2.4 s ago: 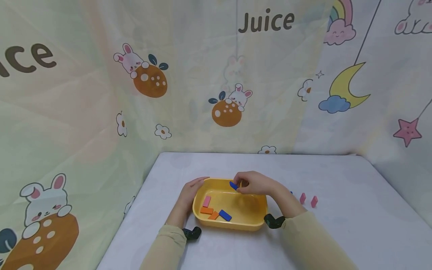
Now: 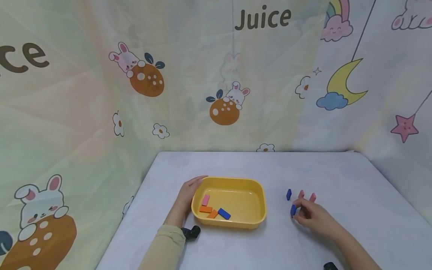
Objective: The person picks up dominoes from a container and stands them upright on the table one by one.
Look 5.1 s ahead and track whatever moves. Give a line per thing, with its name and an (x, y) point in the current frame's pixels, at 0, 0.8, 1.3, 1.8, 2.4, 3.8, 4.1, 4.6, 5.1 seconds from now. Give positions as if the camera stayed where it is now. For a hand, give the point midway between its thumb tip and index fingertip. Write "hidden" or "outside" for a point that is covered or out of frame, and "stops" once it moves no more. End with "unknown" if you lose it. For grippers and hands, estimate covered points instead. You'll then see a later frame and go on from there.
blue domino: (294, 211) (292, 213) (293, 213) (284, 216) (284, 216) (291, 212) stops
right hand: (296, 215) (295, 217) (295, 217) (294, 217) (283, 220) (292, 215) (291, 215) (292, 212) (279, 195)

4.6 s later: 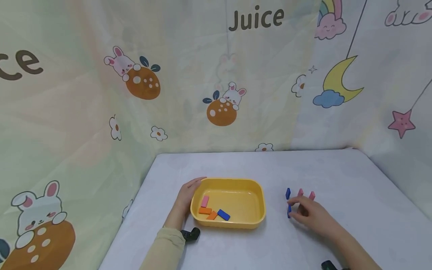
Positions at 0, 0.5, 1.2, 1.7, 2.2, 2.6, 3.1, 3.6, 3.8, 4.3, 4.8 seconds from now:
blue domino: (223, 215) (223, 215) (223, 215) (223, 215) (223, 215) (224, 215) (227, 213) (225, 208) (224, 205) (223, 198) (233, 193)
right hand: (291, 211) (277, 194) (233, 192) (223, 201) (223, 209) (224, 211) (224, 211) (224, 210) (223, 207) (222, 200) (232, 194)

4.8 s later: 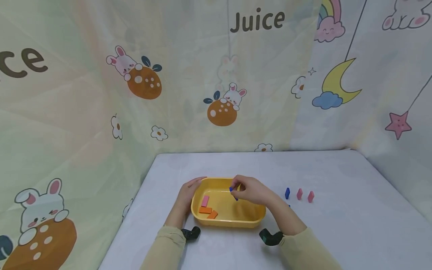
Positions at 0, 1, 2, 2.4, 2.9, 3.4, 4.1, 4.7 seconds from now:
blue domino: (234, 193) (280, 197) (301, 211) stops
right hand: (233, 193) (283, 198) (306, 212) (305, 214) (305, 215) (304, 215) (306, 207) (292, 194)

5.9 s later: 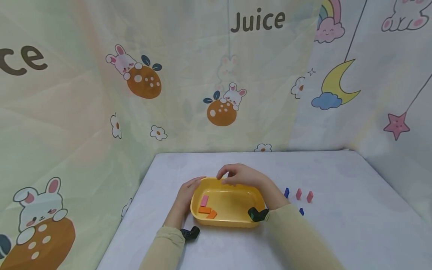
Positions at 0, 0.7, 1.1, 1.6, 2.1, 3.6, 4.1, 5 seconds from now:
pink domino: (205, 201) (205, 201) (204, 201) (209, 197) (210, 199) (213, 189) (238, 184) (309, 200)
right hand: (221, 182) (205, 197) (205, 201) (209, 200) (207, 202) (214, 193) (239, 184) (312, 199)

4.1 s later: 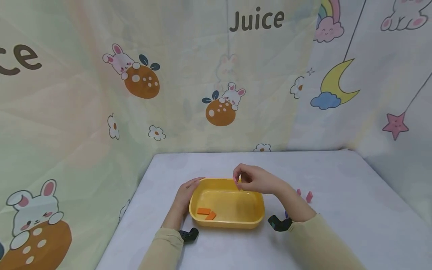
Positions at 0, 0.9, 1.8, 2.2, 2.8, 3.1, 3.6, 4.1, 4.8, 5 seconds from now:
pink domino: (238, 184) (309, 200) (314, 213) (313, 217) stops
right hand: (238, 185) (312, 200) (318, 215) (315, 219) (315, 219) (315, 219) (317, 217) (317, 213) (285, 191) (270, 185)

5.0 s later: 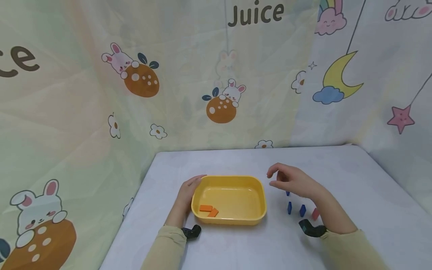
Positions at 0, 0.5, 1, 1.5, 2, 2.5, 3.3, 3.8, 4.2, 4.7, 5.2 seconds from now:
orange domino: (206, 208) (206, 208) (206, 208) (206, 208) (206, 208) (206, 208) (204, 201) (205, 199) (205, 195) (213, 182) (231, 172)
right hand: (271, 182) (237, 175) (215, 180) (204, 191) (203, 201) (206, 204) (206, 204) (209, 201) (207, 198) (213, 186) (233, 176)

